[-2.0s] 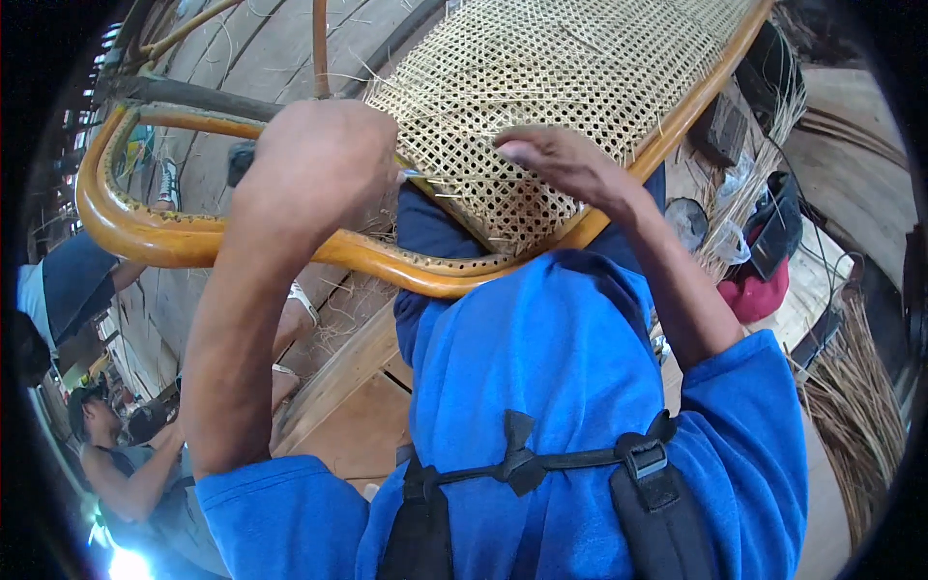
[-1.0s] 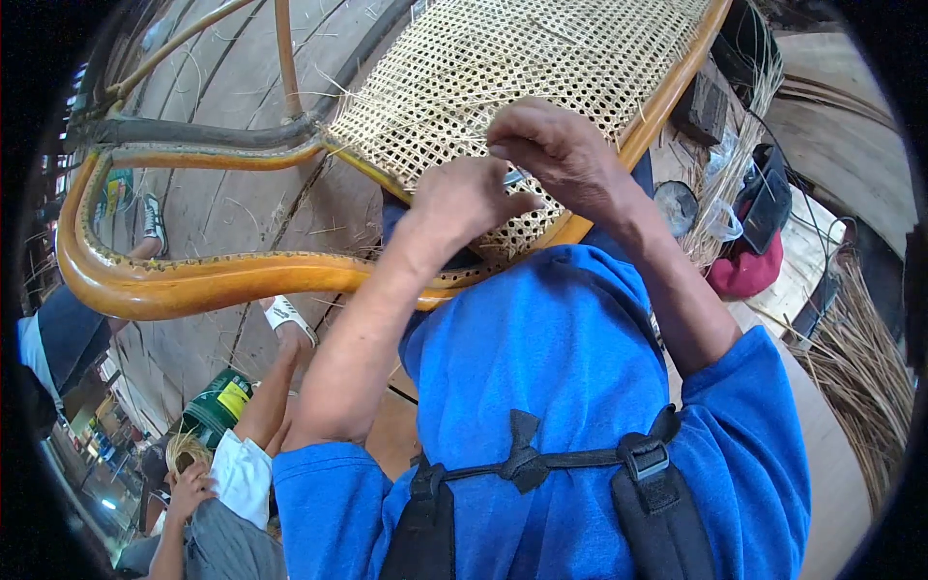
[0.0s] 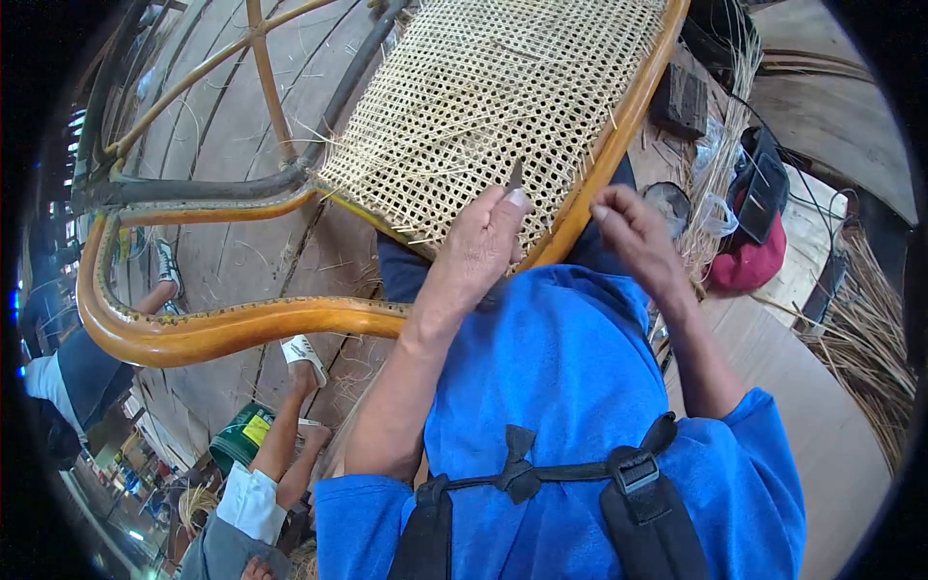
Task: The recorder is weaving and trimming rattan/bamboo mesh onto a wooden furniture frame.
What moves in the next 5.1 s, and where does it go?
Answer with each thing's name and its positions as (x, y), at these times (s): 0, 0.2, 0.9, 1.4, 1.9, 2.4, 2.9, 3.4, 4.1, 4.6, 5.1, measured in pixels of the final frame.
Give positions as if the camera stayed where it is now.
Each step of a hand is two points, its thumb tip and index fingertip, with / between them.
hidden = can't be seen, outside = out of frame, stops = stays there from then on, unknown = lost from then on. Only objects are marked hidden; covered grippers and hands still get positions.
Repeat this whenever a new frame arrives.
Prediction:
black-handled knife: (512, 188) (509, 236) (521, 210) (444, 191) (500, 130) (591, 262) (583, 193) (565, 190) (571, 192) (576, 193) (590, 203)
thin rattan strand: (533, 146) (554, 158) (608, 196) (604, 210) (616, 205) hidden hidden hidden hidden hidden hidden
left hand: (522, 196)/(513, 217) (515, 184)/(527, 203) (539, 216)/(502, 222) (530, 196)/(518, 197) (551, 188)/(543, 182) (601, 206)/(588, 231) (549, 203)/(540, 198) (528, 211)/(521, 210) (526, 215)/(524, 209) (517, 209)/(518, 204) (532, 207)/(525, 205)
right hand: (594, 215)/(590, 212) (581, 227)/(585, 229) (610, 217)/(610, 220) (609, 226)/(610, 232) (620, 225)/(618, 229) (608, 244)/(598, 230) (569, 203)/(556, 189) (559, 194)/(545, 204) unknown

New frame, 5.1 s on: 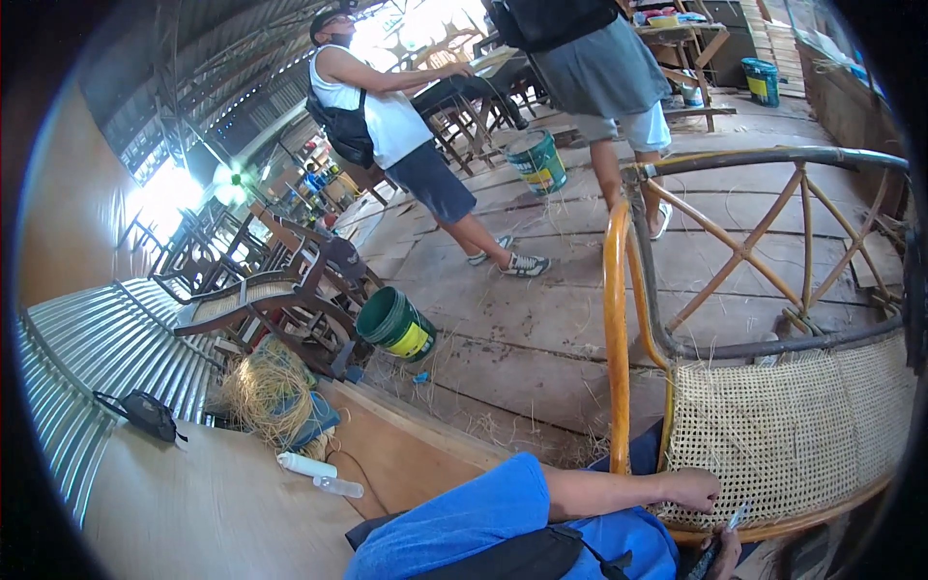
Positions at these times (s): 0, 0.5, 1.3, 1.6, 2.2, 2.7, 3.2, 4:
black-handled knife: (722, 538) (692, 569) (701, 563) (701, 563) (695, 557) (697, 562) (693, 559) (711, 560)
left hand: (705, 508)/(702, 504) (702, 504)/(693, 492) (733, 421)/(730, 425) (733, 419)/(730, 423) (735, 446)/(731, 448) (722, 515)/(716, 507) stops
right hand: (731, 518)/(718, 516) (708, 546)/(693, 551) (714, 539)/(700, 544) (714, 539)/(701, 544) (712, 534)/(701, 539) (708, 540)/(693, 553) (703, 536)/(693, 547) (731, 547)/(718, 557)

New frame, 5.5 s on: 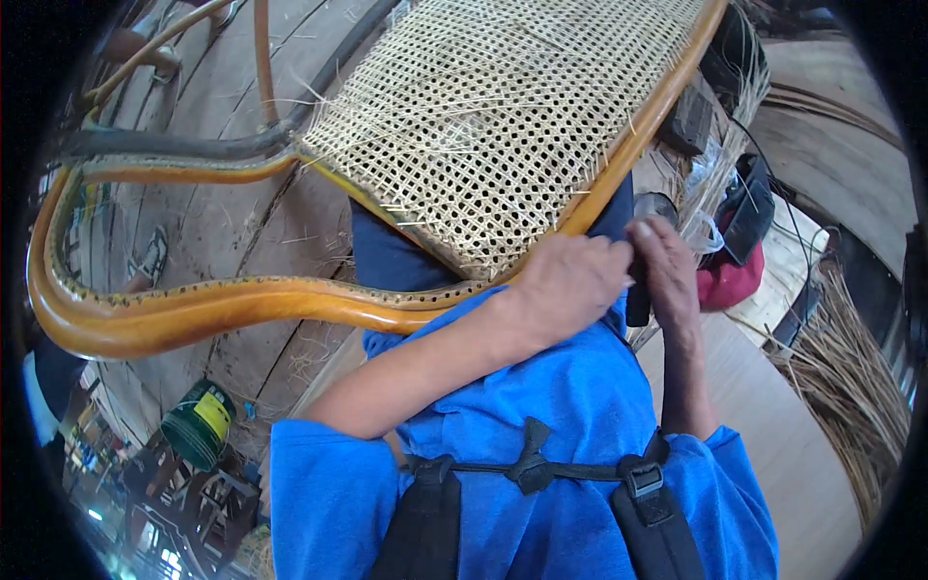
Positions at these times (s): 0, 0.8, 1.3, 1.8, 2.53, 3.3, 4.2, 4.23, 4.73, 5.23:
black-handled knife: (638, 268) (631, 209) (596, 199) (600, 202) (607, 213) (619, 213) (612, 199) (613, 199) (606, 268) (618, 259)
left hand: (630, 288)/(613, 269) (585, 194)/(575, 186) (562, 193)/(565, 184) (564, 197)/(558, 193) (550, 186)/(545, 196) (568, 180)/(542, 193) (548, 163)/(540, 158) (539, 162)/(531, 158) (451, 150)/(447, 151) (470, 154)/(465, 152)
right hand: (641, 225)/(630, 238) (615, 204)/(621, 206) (587, 203)/(581, 194) (589, 203)/(583, 198) (600, 213)/(591, 218) (609, 211)/(599, 217) (592, 205)/(604, 203) (593, 205)/(605, 205) (585, 230)/(595, 267) (582, 236)/(604, 257)

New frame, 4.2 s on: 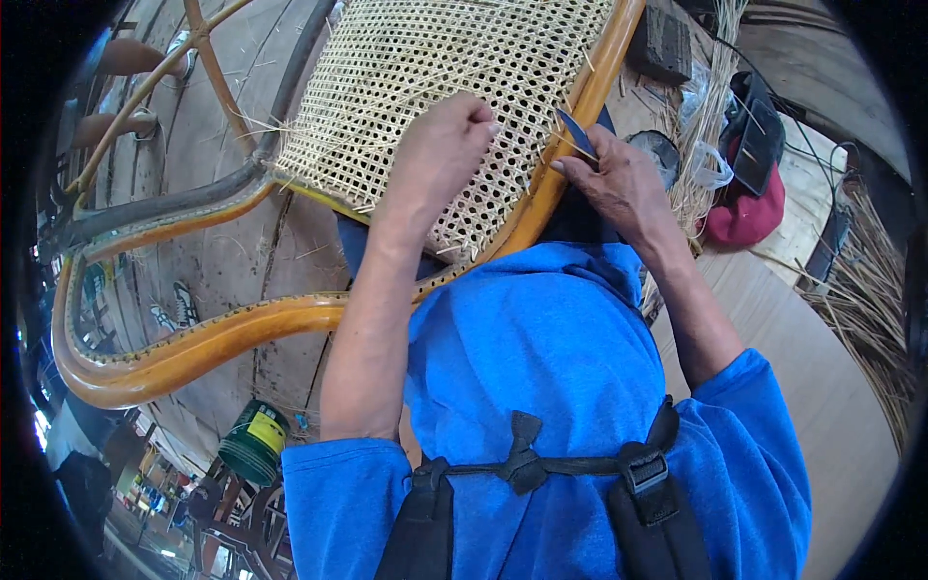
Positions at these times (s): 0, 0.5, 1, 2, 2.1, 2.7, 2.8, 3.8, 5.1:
black-handled knife: (587, 148) (595, 225) (603, 213) (598, 220) (597, 221) (588, 236) (579, 241) hidden (576, 123)
left hand: (494, 128)/(487, 126) (399, 141)/(399, 143) (413, 141)/(411, 140) (436, 152)/(433, 151) (436, 152)/(433, 151) (440, 155)/(437, 154) (454, 160)/(448, 158) (723, 216)/(722, 213) (502, 129)/(501, 122)
right hand: (565, 159)/(582, 156) (561, 188)/(583, 226) (558, 195)/(589, 213) (556, 190)/(580, 222) (557, 190)/(581, 222) (555, 196)/(570, 227) (553, 188)/(567, 221) (694, 202)/(689, 191) (552, 148)/(581, 127)

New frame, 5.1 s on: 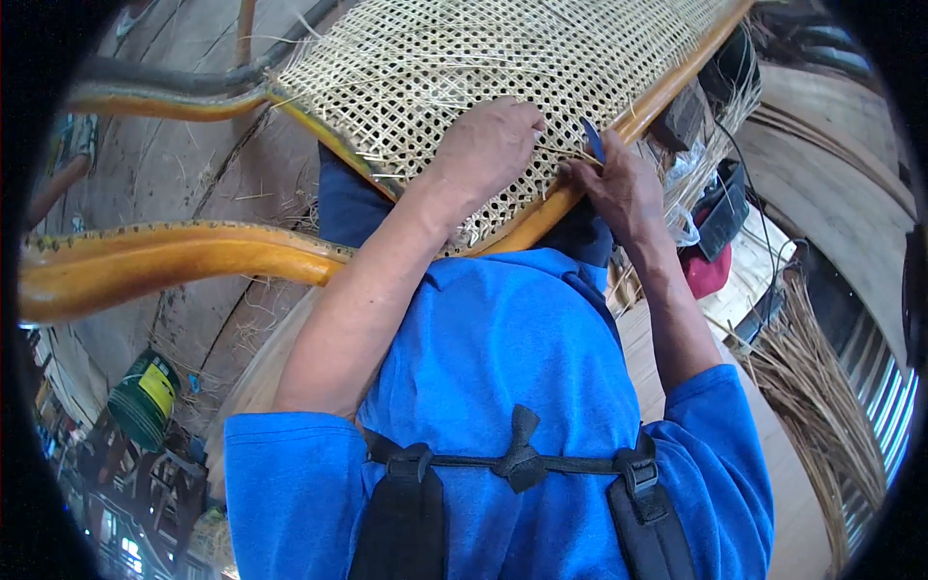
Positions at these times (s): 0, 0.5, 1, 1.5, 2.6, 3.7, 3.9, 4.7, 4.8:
black-handled knife: (597, 152) (595, 145) (597, 146) (600, 144) (628, 179) (620, 176) (628, 213) (603, 155) (599, 153)
thin rattan strand: (558, 151) (556, 150) (559, 153) (567, 155) hidden hidden hidden (595, 160) (592, 164)
left hand: (535, 131)/(532, 124) (527, 136)/(530, 129) (532, 140)/(536, 130) (529, 138)/(534, 134) (551, 154)/(538, 139) (543, 161)/(529, 91) (524, 161)/(522, 120) (559, 167)/(565, 163) (563, 168)/(567, 164)
right hand: (568, 165)/(599, 156) (567, 165)/(591, 155) (569, 167)/(596, 151) (565, 166)/(596, 157) (598, 162)/(607, 170) (596, 170)/(600, 176) (619, 160)/(609, 171) (606, 165)/(613, 175) (606, 167)/(613, 175)

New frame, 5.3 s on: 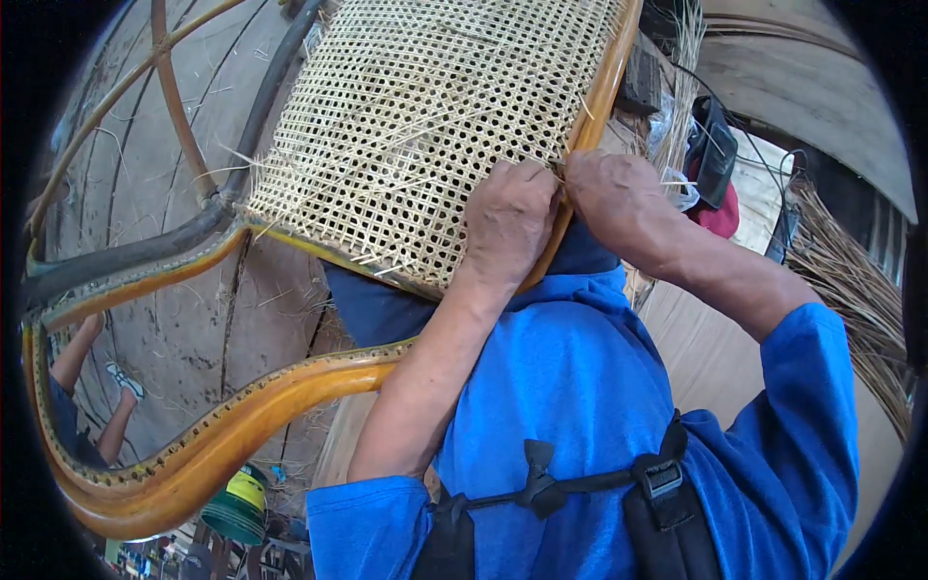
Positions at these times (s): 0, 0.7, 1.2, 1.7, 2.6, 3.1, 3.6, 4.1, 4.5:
black-handled knife: (569, 183) (559, 227) (346, 420) (448, 300) (380, 305) (456, 303) (443, 275) (512, 256) (446, 227)
thin rattan strand: (560, 177) (589, 179) (613, 182) (567, 265) (530, 265) (510, 266) (580, 206) (547, 253) (530, 242)
left hand: (547, 196)/(549, 188) (580, 279)/(559, 214) (397, 400)/(371, 368) (477, 310)/(471, 304) (390, 276)/(389, 277) (482, 303)/(472, 300) (453, 284)/(440, 285) (525, 272)/(512, 269) (455, 227)/(429, 236)
right hand: (581, 191)/(586, 187) (584, 223)/(544, 203) (592, 166)/(579, 180) (539, 287)/(523, 291) (616, 278)/(621, 274) (519, 255)/(507, 253) (577, 209)/(559, 210) (567, 256)/(562, 240) (543, 241)/(549, 244)

